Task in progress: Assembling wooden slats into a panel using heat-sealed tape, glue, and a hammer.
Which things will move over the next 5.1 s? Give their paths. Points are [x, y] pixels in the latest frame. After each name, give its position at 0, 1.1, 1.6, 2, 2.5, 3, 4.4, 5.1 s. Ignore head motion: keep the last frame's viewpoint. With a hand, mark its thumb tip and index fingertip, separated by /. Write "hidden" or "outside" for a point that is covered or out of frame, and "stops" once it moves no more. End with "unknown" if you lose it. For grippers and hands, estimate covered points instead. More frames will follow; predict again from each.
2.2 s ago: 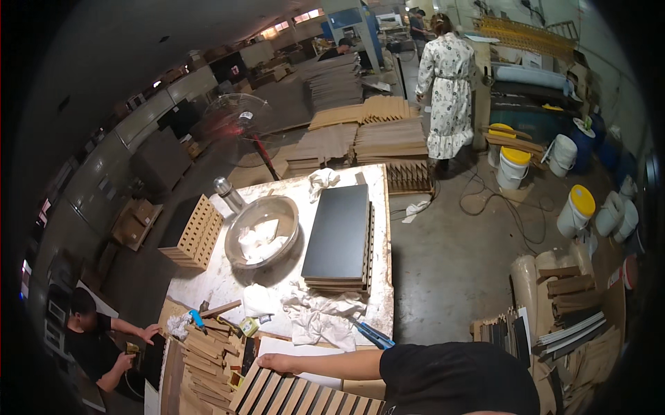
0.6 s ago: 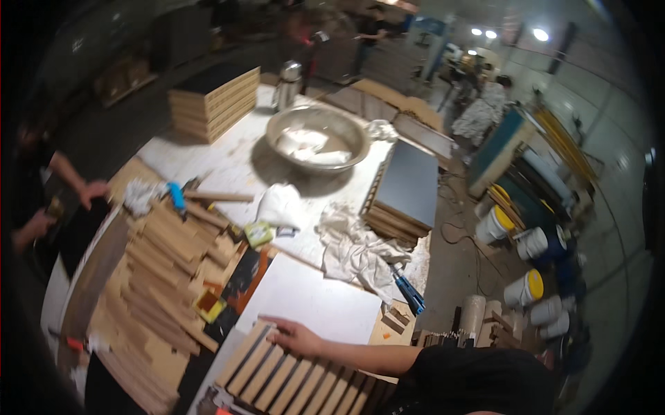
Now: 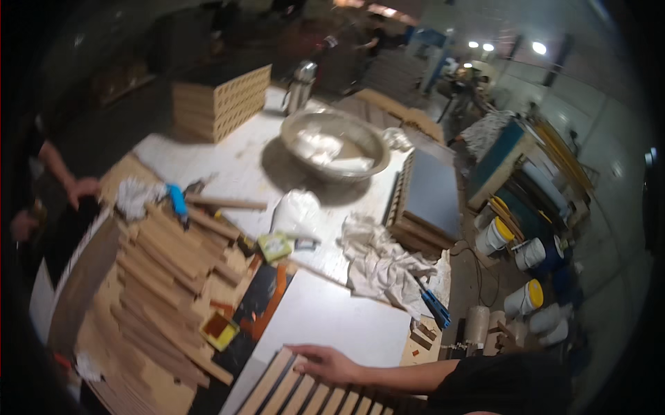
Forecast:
slatted wooden panel: [306, 396] [319, 407] [320, 414] outside outside [336, 398] [291, 386] [286, 398]
right hand: [297, 366]/[287, 347] [304, 355]/[296, 335] [305, 373]/[289, 351] [313, 386]/[291, 354] [326, 391]/[301, 365] [351, 406]/[331, 389] [342, 397]/[319, 374] [357, 391]/[341, 373]

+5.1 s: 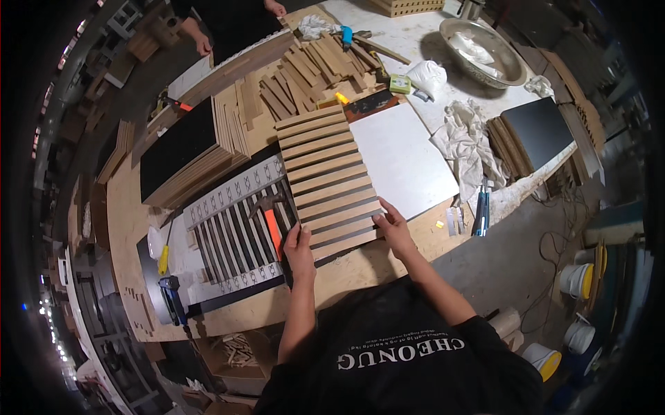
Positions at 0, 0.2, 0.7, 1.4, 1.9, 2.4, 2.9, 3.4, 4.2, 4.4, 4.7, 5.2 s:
slatted wooden panel: [328, 182] [327, 184] [339, 182] [339, 183] [337, 183] [337, 183] [340, 184] [336, 184] [384, 161] [408, 162] [422, 167] [435, 175]
left hand: [305, 229]/[302, 221] [308, 232]/[308, 228] [317, 235]/[324, 233] [323, 227]/[321, 231] [316, 215]/[315, 223] [325, 244]/[324, 240] [314, 247]/[318, 243] [314, 246]/[317, 246] [383, 213]/[380, 198] [376, 190]/[379, 160] [366, 163]/[365, 132] [423, 185]/[445, 149]
right hand: [374, 216]/[378, 200] [375, 219]/[378, 202] [391, 214]/[390, 200] [388, 217]/[388, 203] [388, 217]/[388, 204] [387, 217]/[388, 202] [390, 232]/[391, 214] [387, 227]/[387, 215] [400, 230]/[405, 200] [424, 217]/[437, 194] [447, 214]/[454, 194] [455, 215]/[466, 202]

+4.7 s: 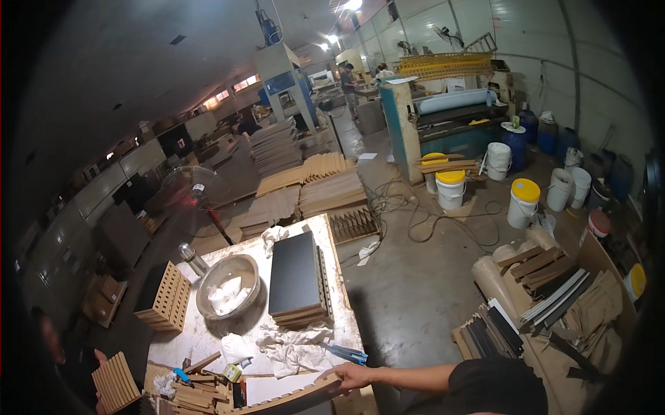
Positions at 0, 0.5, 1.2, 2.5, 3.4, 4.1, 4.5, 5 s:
slatted wooden panel: [286, 400] [292, 390] [286, 390] [293, 412] [297, 269] [296, 273] [300, 274] [288, 277]
left hand: outside [300, 404]/[276, 381] [305, 402]/[284, 385] outside [268, 289]/[264, 281] [261, 324]/[256, 326] [273, 318]/[270, 320] outside
right hand: [330, 391]/[317, 380] [333, 385]/[325, 373] [332, 385]/[322, 374] outside/[339, 403] [316, 277]/[317, 260] [311, 245]/[317, 236] [326, 234]/[323, 231] [325, 319]/[319, 318]

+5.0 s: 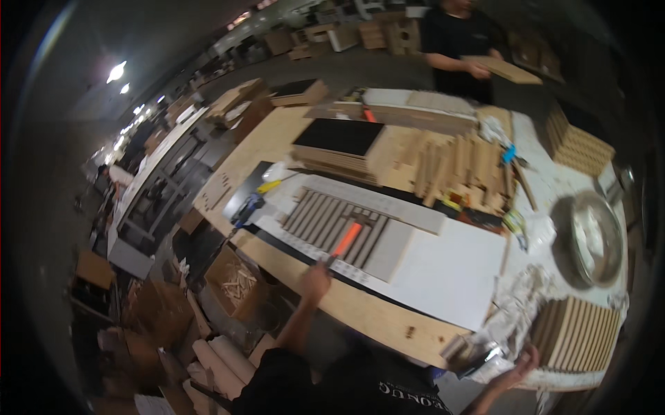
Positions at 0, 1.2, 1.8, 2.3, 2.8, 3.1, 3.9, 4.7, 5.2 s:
orange-handled claw hammer: [346, 240] [437, 277] stops
bunch of glued wooden slats: [221, 195] [221, 195] [224, 194] [219, 205] [230, 206] [300, 218] [352, 235] [345, 231] [344, 230]
left hand: [333, 272]/[326, 261] [211, 209]/[209, 207] [234, 210]/[221, 200] [224, 226]/[212, 211] [230, 233]/[220, 214] [296, 247]/[295, 214] [329, 255]/[330, 236] [319, 255]/[322, 250] [322, 255]/[322, 249]
right hand: [525, 359]/[530, 352] [343, 214]/[349, 200] [268, 207]/[271, 196] [226, 223]/[226, 238] [242, 212]/[238, 213] [318, 224]/[318, 218] [369, 253]/[396, 244] [357, 271]/[376, 259] [342, 269]/[361, 247]

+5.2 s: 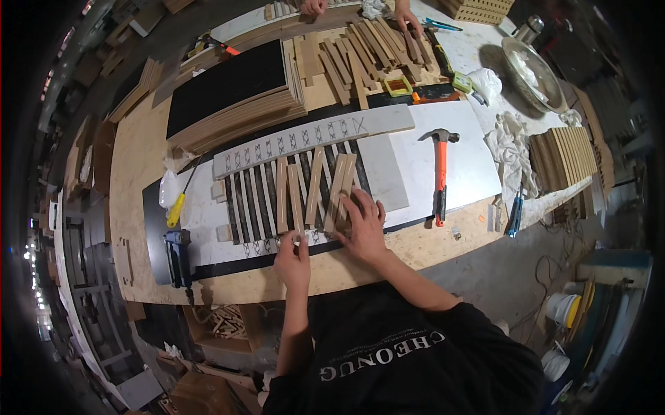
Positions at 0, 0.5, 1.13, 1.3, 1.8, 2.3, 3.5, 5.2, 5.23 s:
bunch of glued wooden slats: [312, 195] [317, 190] [318, 187] [319, 188] [319, 188] [323, 186] stops
left hand: [304, 239]/[296, 234] [344, 231]/[333, 221] [349, 227]/[336, 217] [350, 232]/[337, 222] [335, 221]/[325, 213] [356, 224]/[341, 214] [335, 219]/[319, 199] [331, 230]/[319, 207] [330, 229]/[319, 206]
right hand: [339, 235]/[345, 198] [359, 219]/[368, 184] [369, 228]/[375, 198] [369, 227]/[376, 198] [369, 223]/[376, 194] [372, 219]/[381, 189] [381, 216]/[388, 191] [367, 189]/[366, 170] [364, 185]/[362, 164]

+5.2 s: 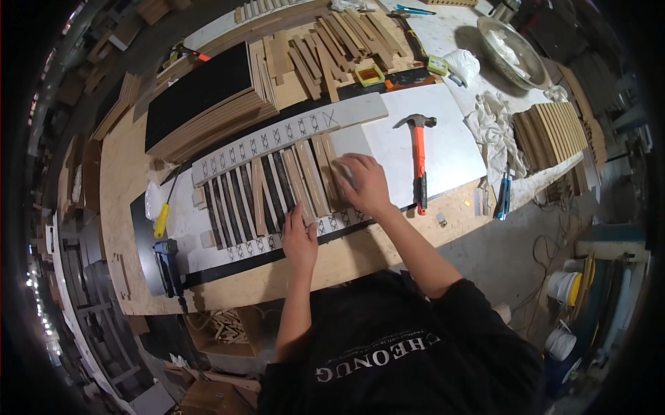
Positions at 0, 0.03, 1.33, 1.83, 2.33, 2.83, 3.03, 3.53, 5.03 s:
bunch of glued wooden slats: [120, 276] [120, 276] [120, 276] [120, 276] [120, 276] [120, 276] [120, 276] [119, 276] [207, 241]
left hand: [314, 227]/[299, 204] [313, 225]/[299, 203] [301, 231]/[284, 206] [300, 225]/[284, 198] [311, 203]/[294, 182] [242, 264]/[224, 254] [165, 301]/[152, 301] [140, 284]/[126, 290] [226, 270]/[192, 246]
right hand: [345, 183]/[342, 163] [341, 178]/[338, 158] [347, 210]/[349, 180] [323, 214]/[311, 189] [347, 192]/[351, 164] [362, 186]/[373, 161] [347, 180]/[356, 157] [185, 254]/[176, 234] [248, 248]/[251, 235]

